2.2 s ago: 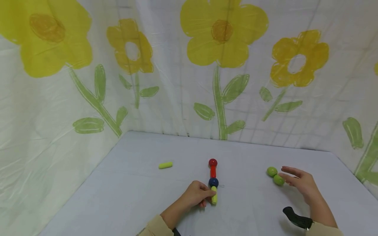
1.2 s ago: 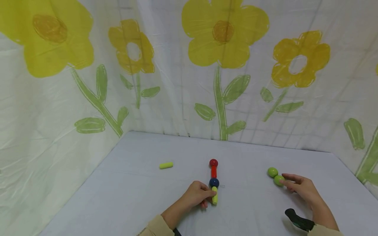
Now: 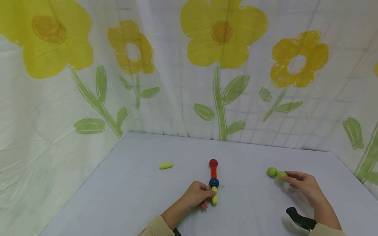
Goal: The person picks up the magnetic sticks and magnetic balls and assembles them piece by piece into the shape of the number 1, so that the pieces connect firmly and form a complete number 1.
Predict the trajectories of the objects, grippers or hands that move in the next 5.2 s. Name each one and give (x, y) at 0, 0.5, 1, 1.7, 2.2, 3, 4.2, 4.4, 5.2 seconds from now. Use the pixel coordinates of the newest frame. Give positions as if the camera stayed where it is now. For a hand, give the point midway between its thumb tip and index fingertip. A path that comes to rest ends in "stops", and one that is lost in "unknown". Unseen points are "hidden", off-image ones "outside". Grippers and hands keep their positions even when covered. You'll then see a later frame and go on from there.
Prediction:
green magnetic ball: (282, 177) (278, 171) (265, 168) (241, 177) (237, 181) (219, 196) (213, 209) stops
right hand: (281, 175) (277, 169) (263, 167) (239, 176) (234, 180) (216, 195) (210, 208) stops

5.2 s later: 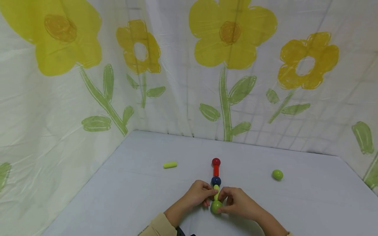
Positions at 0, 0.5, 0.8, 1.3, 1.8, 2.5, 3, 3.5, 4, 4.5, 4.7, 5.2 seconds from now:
green magnetic ball: (216, 207) (217, 206) (218, 204) (219, 201) (219, 198) (220, 194) stops
yellow-green magnetic stick: (170, 165) (170, 165) (170, 165) (170, 165) (171, 165) (171, 164) (171, 163) (172, 164) (172, 164) (175, 159) (177, 159) (187, 163)
red, blue and yellow stick-and-ball assembly: (216, 181) (216, 180) (217, 179) (218, 177) (218, 175) (220, 172) stops
left hand: (215, 194) (210, 188) (202, 180) (186, 169) (171, 163) (166, 164) (167, 166) (168, 165) (168, 166) (172, 162) (174, 162) (184, 167)
right hand: (215, 207) (215, 205) (216, 203) (217, 201) (218, 198) (220, 194) stops

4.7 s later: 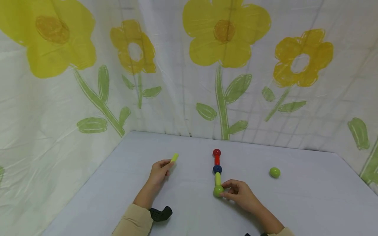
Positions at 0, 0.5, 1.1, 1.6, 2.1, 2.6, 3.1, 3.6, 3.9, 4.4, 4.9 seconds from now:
yellow-green magnetic stick: (174, 159) (184, 163) (198, 173) (205, 182) (210, 194) (213, 201) (214, 202) (215, 203) (216, 203) (216, 204) (219, 205)
left hand: (171, 162) (181, 166) (196, 175) (203, 185) (208, 196) (211, 203) (211, 205) (213, 206) (214, 205) (214, 204) (217, 205)

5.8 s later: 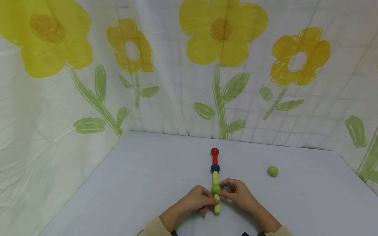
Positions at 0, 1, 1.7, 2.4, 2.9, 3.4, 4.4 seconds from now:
right hand: (216, 189) (240, 170) (262, 162) (271, 165) (271, 168) (270, 169) (267, 170)

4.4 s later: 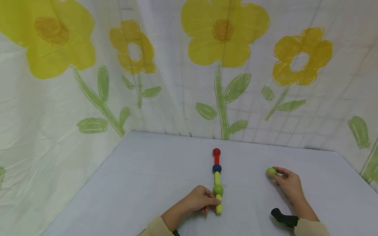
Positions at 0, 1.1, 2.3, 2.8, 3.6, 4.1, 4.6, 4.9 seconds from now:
green magnetic ball: (271, 173) (263, 175) (245, 191) (241, 201) (231, 218) (226, 221) (222, 223) (221, 223)
right hand: (269, 170) (261, 173) (242, 191) (237, 201) (229, 218) (223, 221) (219, 223) (218, 223)

